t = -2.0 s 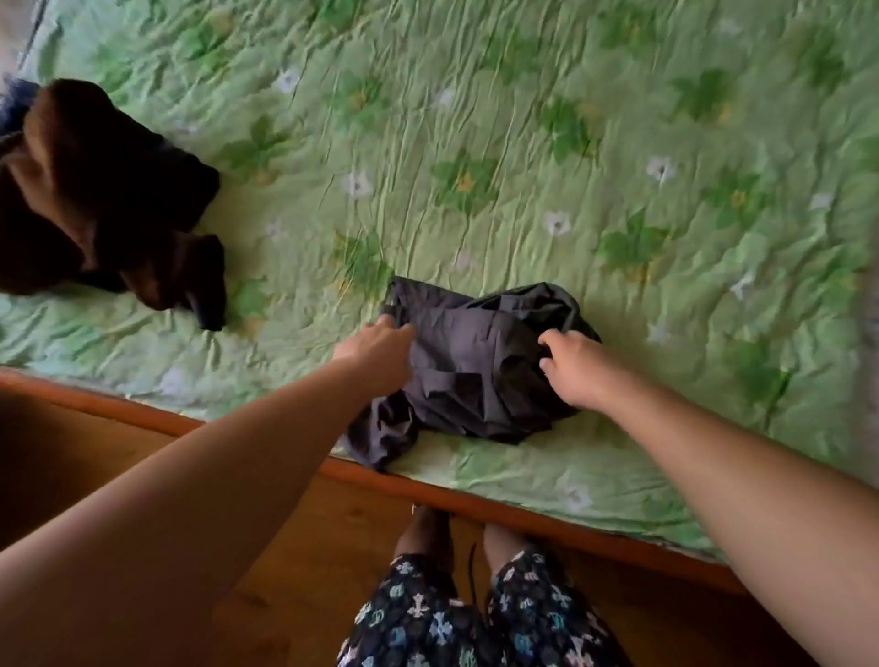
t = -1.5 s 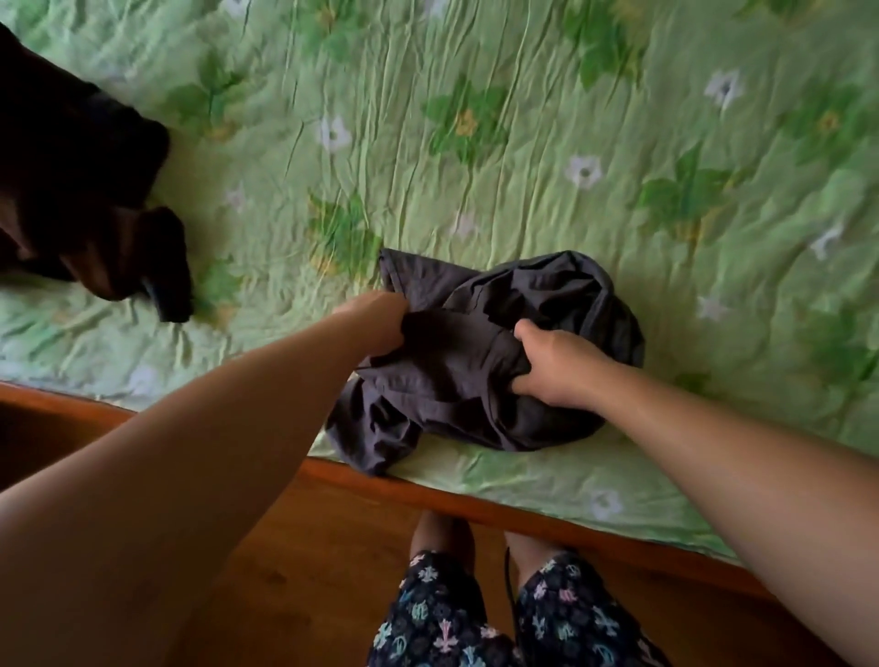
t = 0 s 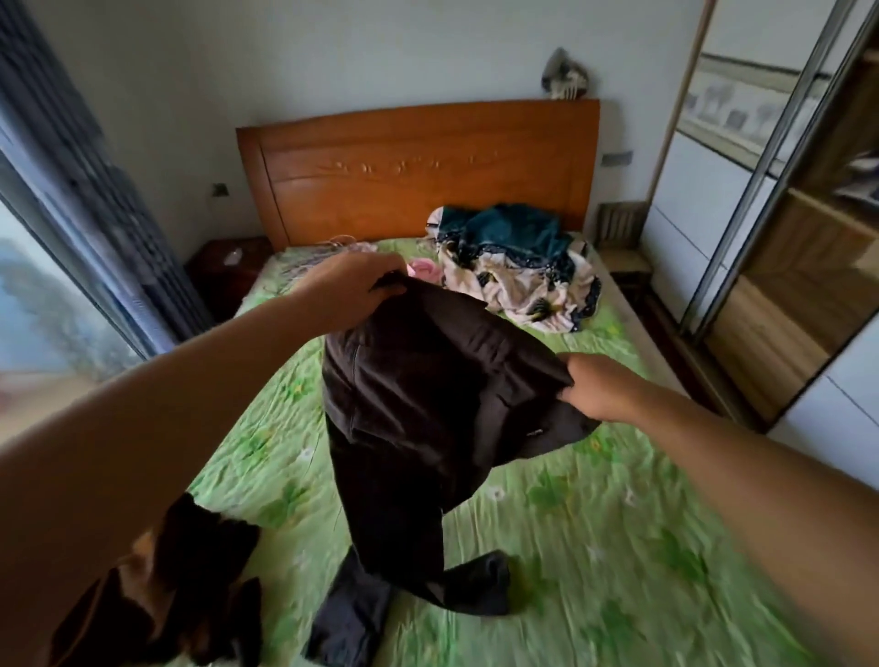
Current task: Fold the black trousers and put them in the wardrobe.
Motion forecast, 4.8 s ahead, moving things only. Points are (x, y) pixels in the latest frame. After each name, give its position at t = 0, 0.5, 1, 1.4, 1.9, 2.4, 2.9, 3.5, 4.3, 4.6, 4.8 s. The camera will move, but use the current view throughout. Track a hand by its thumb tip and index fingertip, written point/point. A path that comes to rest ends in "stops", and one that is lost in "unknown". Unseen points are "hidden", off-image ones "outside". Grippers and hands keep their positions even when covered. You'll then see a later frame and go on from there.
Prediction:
black trousers: (419, 426) (459, 311) (483, 237) (492, 303) (488, 354) (504, 383) (486, 381) (511, 367) (469, 219) (486, 228) (521, 221)
left hand: (401, 285)/(405, 279) (325, 159)/(335, 137) (306, 91)/(320, 69) (340, 186)/(359, 179) (406, 220)/(421, 218) (468, 253)/(478, 246) (431, 263)/(452, 237) (425, 263)/(421, 255) (369, 2)/outside (412, 44)/outside (371, 56)/(422, 16)
right hand: (560, 393)/(552, 378) (581, 174)/(612, 128) (592, 46)/(602, 22) (624, 157)/(597, 152) (576, 188)/(543, 202) (530, 236)/(518, 260) (553, 290)/(562, 289) (546, 246)/(554, 236) outside outside (561, 3)/outside

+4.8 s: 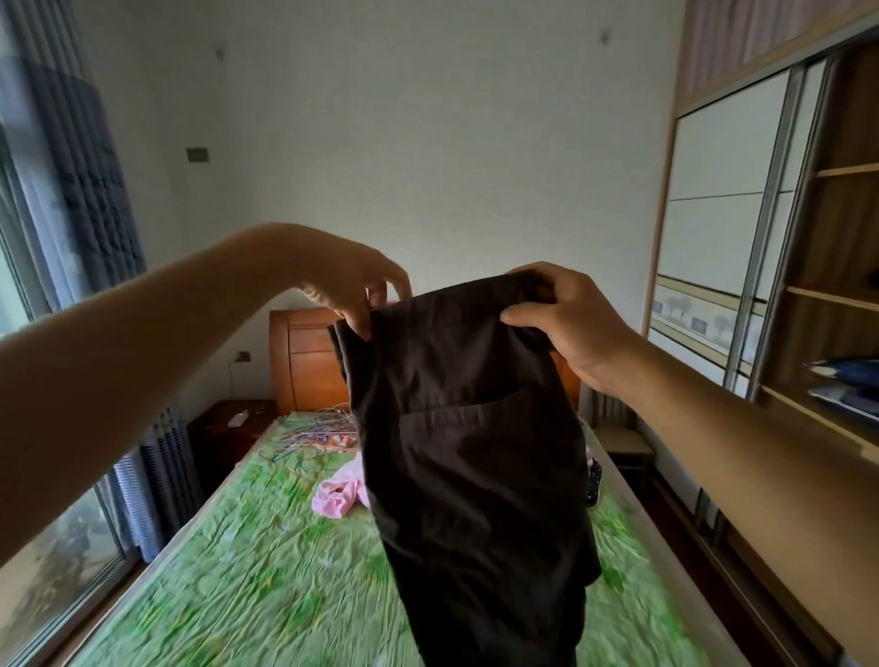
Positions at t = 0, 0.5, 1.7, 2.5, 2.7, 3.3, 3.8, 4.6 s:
black trousers: (478, 474) (494, 464) (355, 447) (426, 436) (423, 438) (390, 447) (439, 474) (497, 356)
left hand: (368, 338)/(410, 310) (469, 335)/(471, 314) (310, 268)/(313, 244) (375, 280)/(384, 257) (404, 286)/(413, 261) (386, 275)/(390, 266) (420, 340)/(429, 298) (347, 171)/(321, 113)
right hand: (505, 317)/(497, 289) (504, 314)/(504, 292) (483, 427)/(474, 439) (461, 374)/(461, 340) (449, 313)/(442, 310) (503, 495)/(504, 493) (455, 315)/(450, 314) (588, 144)/(571, 147)

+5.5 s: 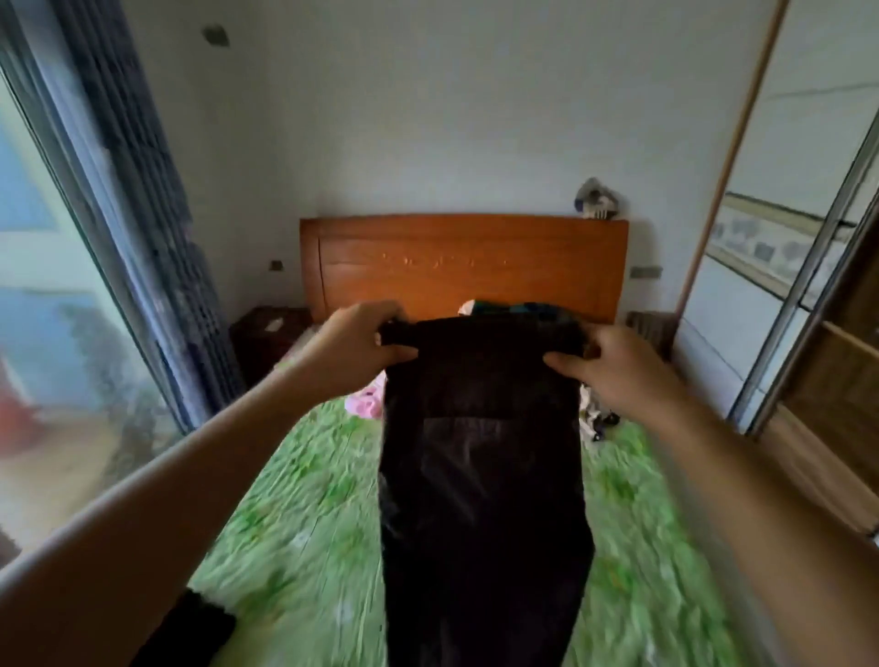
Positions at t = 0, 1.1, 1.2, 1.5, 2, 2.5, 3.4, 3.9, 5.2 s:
black trousers: (483, 502) (461, 596) (461, 596) (461, 596) (459, 638) (461, 666) outside (465, 650) (472, 610)
left hand: (413, 353)/(405, 337) (423, 513)/(415, 492) (422, 571)/(411, 551) outside outside outside outside outside outside
right hand: (539, 354)/(543, 342) (493, 511)/(500, 502) (495, 570)/(503, 564) outside outside outside outside outside outside

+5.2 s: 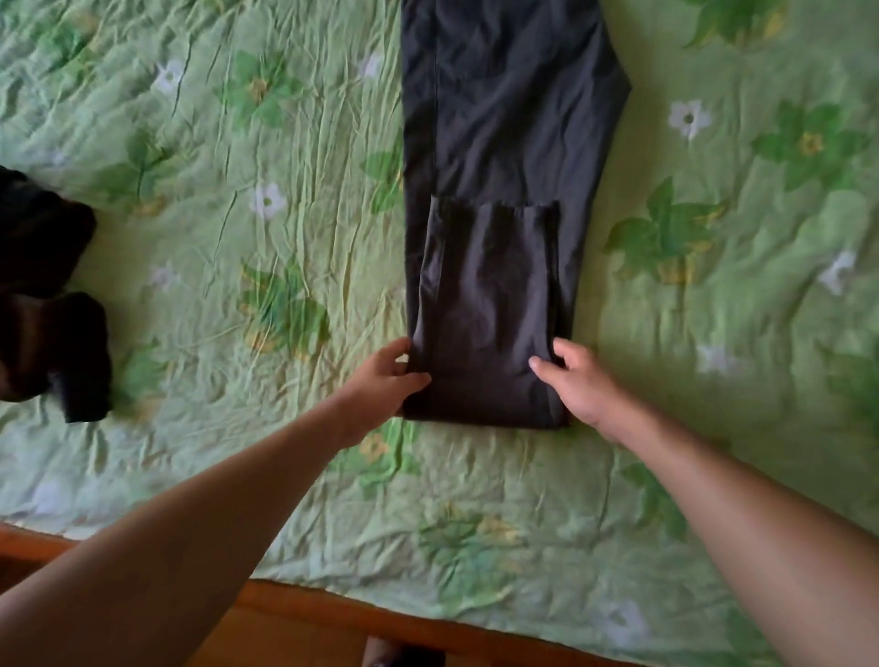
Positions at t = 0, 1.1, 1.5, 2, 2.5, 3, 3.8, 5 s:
left hand: (428, 379)/(433, 359) (427, 206)/(410, 146) (458, 238)/(448, 192) (457, 112)/(445, 76) (472, 57)/(462, 14) (475, 44)/(462, 7) (518, 215)/(514, 162) (519, 216)/(516, 161)
right hand: (525, 359)/(527, 365) (505, 206)/(523, 150) (498, 238)/(513, 193) (494, 120)/(512, 78) (506, 37)/outside (525, 69)/(538, 41) (595, 171)/(611, 118) (645, 168)/(623, 154)

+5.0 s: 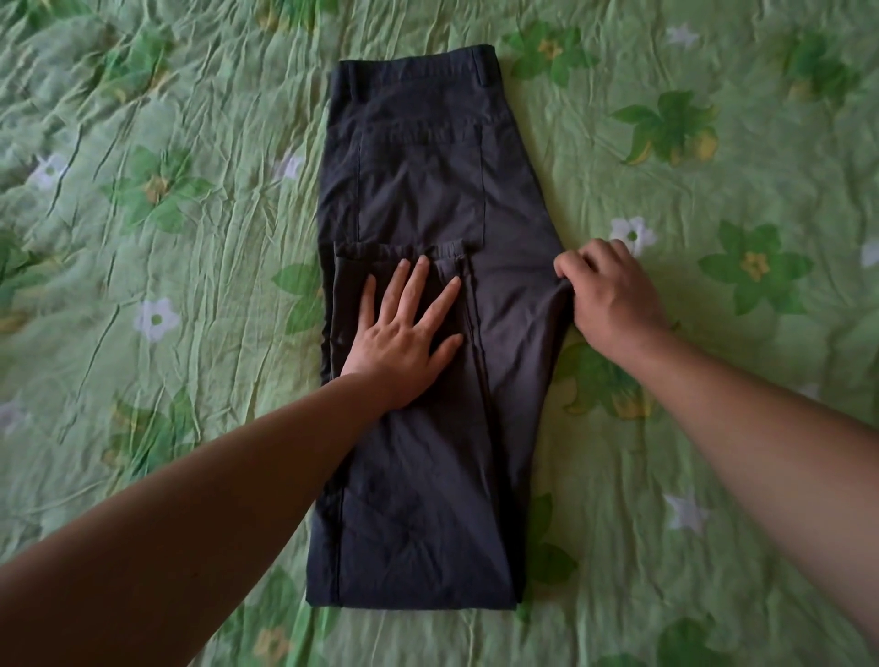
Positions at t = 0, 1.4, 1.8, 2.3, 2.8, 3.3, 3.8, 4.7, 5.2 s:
black trousers: (433, 330) (438, 334) (437, 335) (438, 337) (427, 292) (434, 293) (438, 436) (434, 441) (432, 423)
left hand: (458, 337)/(452, 276) (353, 335)/(318, 283) (371, 319)/(337, 270) (357, 364)/(363, 318) (346, 261)/(355, 274) (336, 496)/(345, 480) outside (325, 332)/(333, 284) (322, 569)/(321, 537)
right hand: (592, 286)/(568, 271) (441, 337)/(436, 305) (462, 332)/(434, 300) (456, 341)/(450, 323) (439, 232)/(438, 259) (486, 465)/(482, 455) outside/(506, 621) (443, 301)/(459, 274) (469, 543)/(490, 510)

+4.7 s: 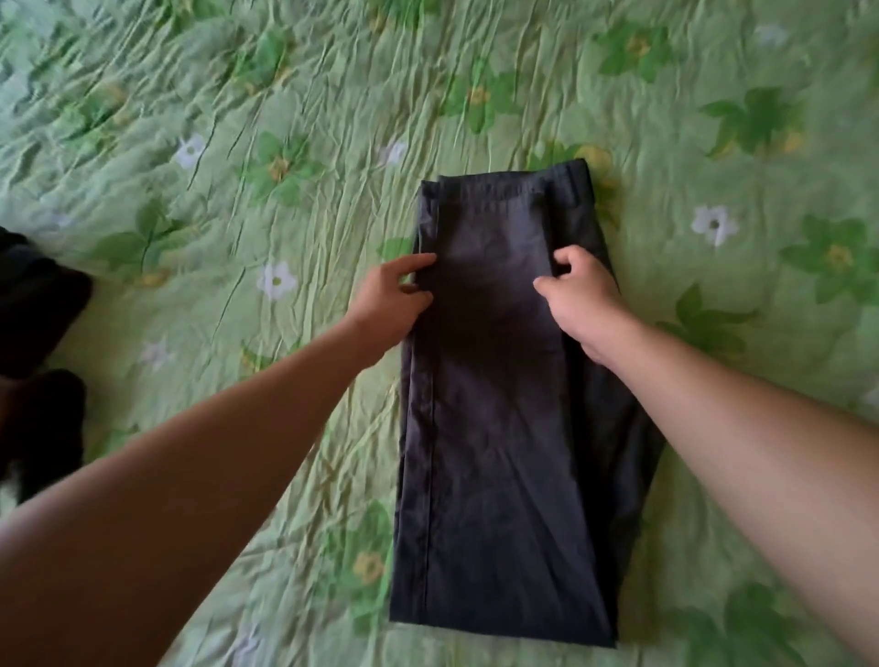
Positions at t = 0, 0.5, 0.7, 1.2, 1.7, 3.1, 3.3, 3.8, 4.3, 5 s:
black trousers: (511, 406) (514, 393) (515, 395) (517, 424) (514, 424) (519, 461) (529, 412) (528, 400) (528, 400) (528, 437)
left hand: (423, 299)/(432, 257) (419, 502)/(416, 476) (411, 582)/(415, 562) (395, 597)/(383, 555) (396, 560)/(421, 537) (414, 499)/(424, 473) (416, 399)/(421, 382) (468, 458)/(459, 395) (475, 323)/(466, 265) (455, 345)/(457, 322)
right hand: (531, 276)/(545, 254) (550, 493)/(565, 469) (550, 575)/(586, 521) (590, 634)/(579, 570) (601, 587)/(562, 561) (586, 513)/(577, 501) (592, 407)/(594, 393) (544, 473)/(557, 407) (516, 324)/(539, 262) (591, 364)/(583, 339)

